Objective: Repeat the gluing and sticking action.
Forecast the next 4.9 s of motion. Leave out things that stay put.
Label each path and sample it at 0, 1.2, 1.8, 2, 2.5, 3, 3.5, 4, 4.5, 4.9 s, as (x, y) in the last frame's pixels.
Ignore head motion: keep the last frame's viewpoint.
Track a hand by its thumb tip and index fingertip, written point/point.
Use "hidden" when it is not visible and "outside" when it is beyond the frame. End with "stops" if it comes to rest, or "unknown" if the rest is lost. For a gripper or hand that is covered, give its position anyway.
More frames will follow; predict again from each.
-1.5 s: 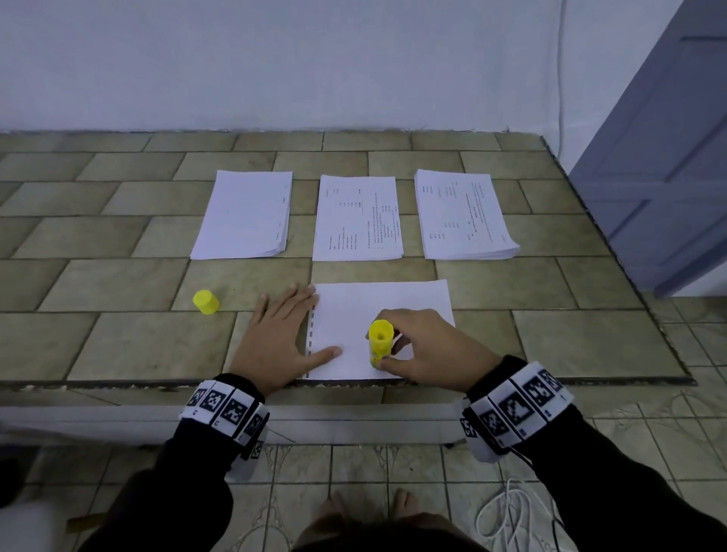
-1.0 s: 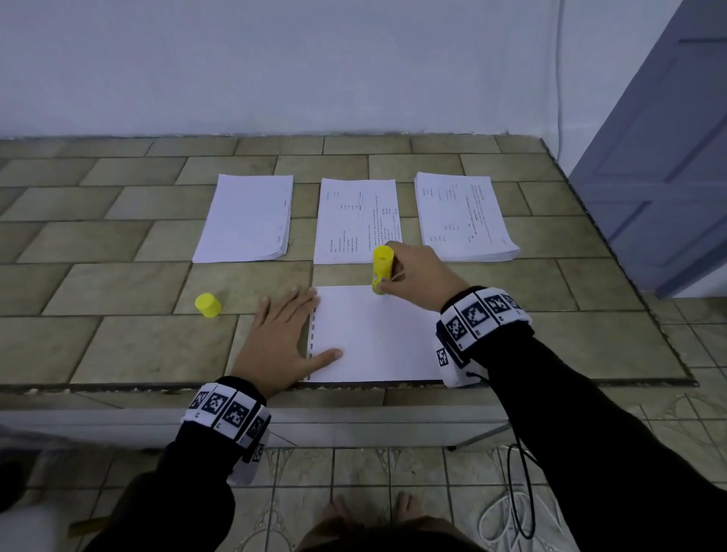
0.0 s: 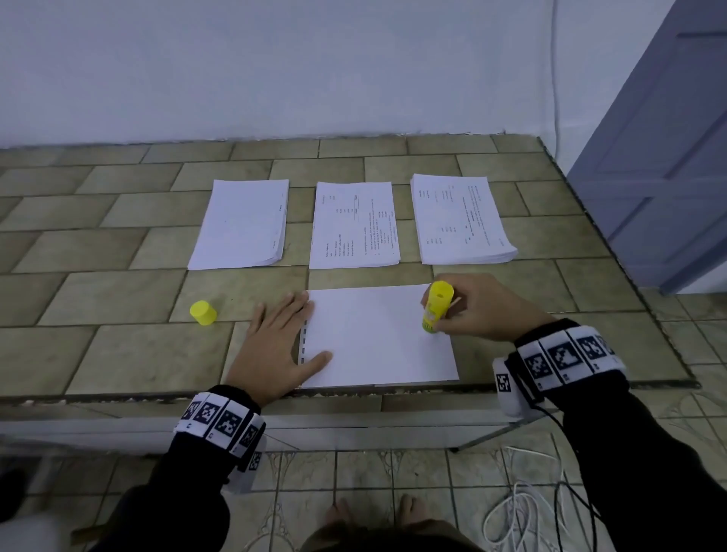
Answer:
yellow glue stick: (436, 306) (489, 258) (493, 257) stops
printed sheet with text and figures: (459, 217) (459, 217) (459, 217) (459, 217) (454, 213) (356, 225) (362, 314) (370, 318) (373, 326) (372, 328)
left hand: (328, 350)/(312, 298) (328, 349)/(312, 301) (325, 346)/(314, 302) (321, 344)/(313, 301) (312, 340)/(312, 303) (275, 305)/(283, 288) (306, 318)/(305, 282) (308, 306)/(324, 295) (316, 330)/(323, 303) (315, 336)/(321, 309)
right hand: (431, 327)/(431, 315) (476, 264)/(500, 249) (459, 223)/(469, 210) (433, 239)/(426, 229) (444, 243)/(448, 235) (402, 258)/(396, 242) (427, 321)/(411, 303) (435, 325)/(437, 304) (437, 341)/(434, 325) (436, 348)/(432, 322)

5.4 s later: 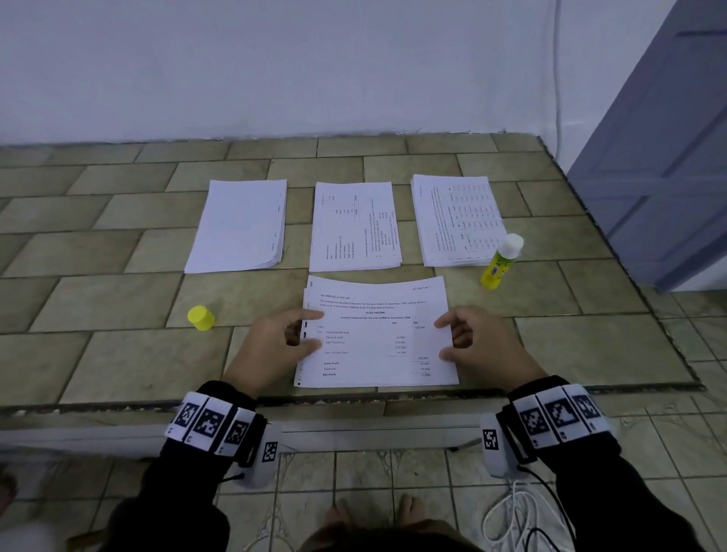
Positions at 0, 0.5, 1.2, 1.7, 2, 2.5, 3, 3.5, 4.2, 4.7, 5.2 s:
left hand: (318, 341)/(323, 314) (318, 343)/(323, 316) (318, 345)/(322, 318) (337, 328)/(327, 291) (335, 328)/(327, 296) (333, 329)/(321, 293) (332, 330)/(318, 296) (334, 327)/(320, 303) (337, 332)/(325, 301) (339, 333)/(322, 296) (340, 330)/(314, 297)
right hand: (441, 352)/(436, 327) (440, 354)/(436, 327) (440, 355)/(435, 328) (440, 352)/(432, 326) (342, 340)/(349, 302) (409, 317)/(429, 283) (352, 338)/(368, 302) (337, 342)/(343, 309) (377, 328)/(391, 295) (425, 312)/(436, 286) (435, 295)/(429, 288)

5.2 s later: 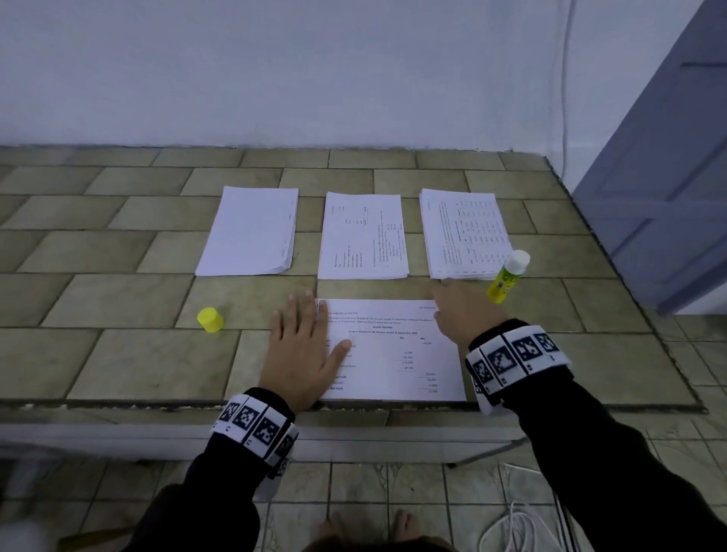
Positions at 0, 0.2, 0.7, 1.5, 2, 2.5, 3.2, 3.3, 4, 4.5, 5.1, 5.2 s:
yellow glue stick: (508, 277) (508, 277) (508, 277) (508, 277) (507, 275) (507, 273) (506, 275) (505, 275) (482, 286) (421, 295) (329, 292) (326, 292)
white sheet with one blank side: hidden hidden (381, 219) (364, 235) stops
white sheet with one blank side: (250, 230) (250, 230) (250, 230) (250, 230) (250, 230) (250, 230) (277, 206) (319, 207) (386, 352) (375, 368) stops
left hand: (347, 337)/(321, 303) (347, 337)/(318, 298) (350, 337)/(317, 286) (351, 339)/(327, 301) (279, 226)/(253, 213) (273, 266)/(239, 257) (270, 213)/(250, 222) (302, 238)/(290, 228) (319, 375)/(345, 334) (340, 360)/(326, 310) stops
right hand: (440, 307)/(435, 299) (442, 298)/(441, 298) (431, 243)/(438, 228) (398, 262)/(402, 255) (467, 243)/(495, 208) (478, 261)/(520, 246) (492, 279)/(508, 265) (492, 280)/(506, 268) (471, 291)/(481, 280) (412, 298)/(425, 287) (324, 301)/(334, 288) (320, 301)/(331, 288)

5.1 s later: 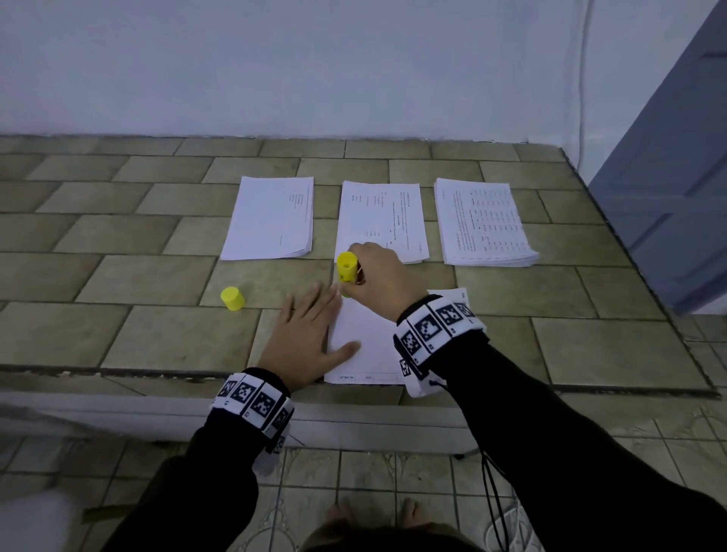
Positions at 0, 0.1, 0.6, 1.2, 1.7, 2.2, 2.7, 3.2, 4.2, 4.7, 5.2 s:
yellow glue stick: (348, 270) (346, 269) (391, 272) (433, 271) (335, 306) (429, 299) (434, 307) (338, 341) (427, 327) (344, 338) (344, 320)
left hand: (357, 341)/(341, 292) (355, 342)/(340, 292) (354, 341)/(338, 291) (355, 342)/(338, 293) (364, 346)/(350, 296) (359, 346)/(338, 291) (340, 327)/(341, 293) (339, 333)/(338, 297) (336, 322)/(339, 293) stops
right hand: (341, 282)/(351, 270) (337, 282)/(348, 270) (385, 280)/(396, 269) (420, 287)/(431, 279) (331, 318)/(334, 301) (424, 310)/(433, 311) (423, 323)/(432, 322) (335, 357)/(338, 346) (418, 343)/(417, 319) (340, 351)/(339, 335) (340, 330)/(335, 314)

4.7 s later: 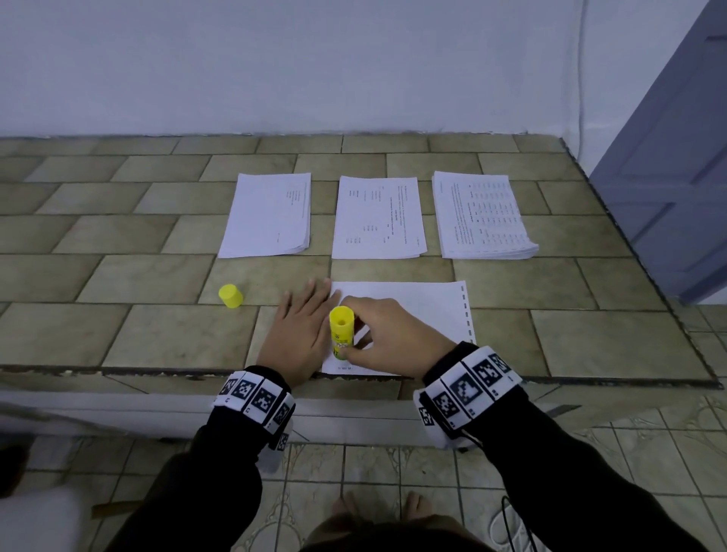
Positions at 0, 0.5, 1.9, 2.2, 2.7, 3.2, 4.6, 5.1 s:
yellow glue stick: (342, 332) (339, 309) (396, 268) (410, 258) (469, 316) (464, 269) (519, 251) (526, 232)
left hand: (331, 317)/(339, 289) (330, 318)/(336, 293) (356, 336)/(335, 287) stops
right hand: (337, 345)/(335, 330) (337, 325)/(332, 309) (389, 288)/(396, 288) (406, 283)/(413, 280) (456, 343)/(448, 324) (449, 290)/(455, 282) (506, 267)/(528, 252) (466, 207)/(466, 191)

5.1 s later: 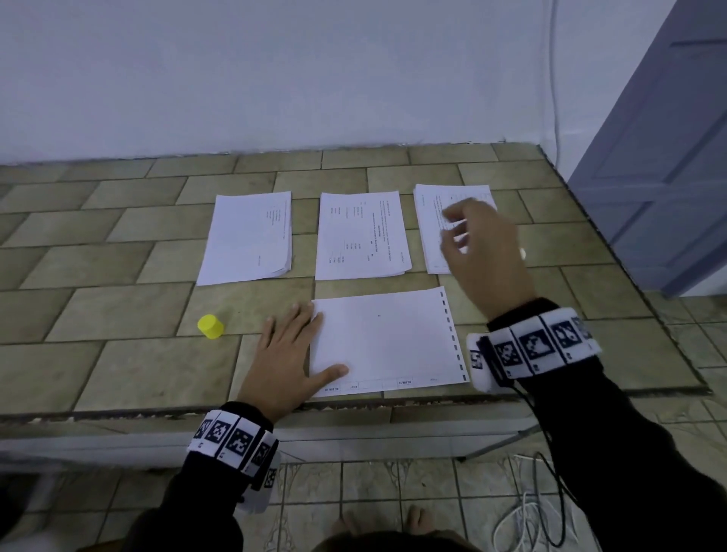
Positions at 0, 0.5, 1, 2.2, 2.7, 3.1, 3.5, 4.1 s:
printed sheet with a table: (450, 222) (450, 222) (458, 220) (375, 319) (384, 340) stops
left hand: (344, 366)/(321, 311) (333, 356)/(323, 312) (329, 349)/(318, 307) (313, 323)/(323, 303) (322, 338)/(333, 320) (320, 344)/(330, 325) stops
right hand: (448, 226)/(447, 210) (441, 258)/(441, 258) (448, 248)/(448, 244) (445, 319)/(436, 307) (444, 343)/(438, 325) (442, 348)/(439, 329) stops

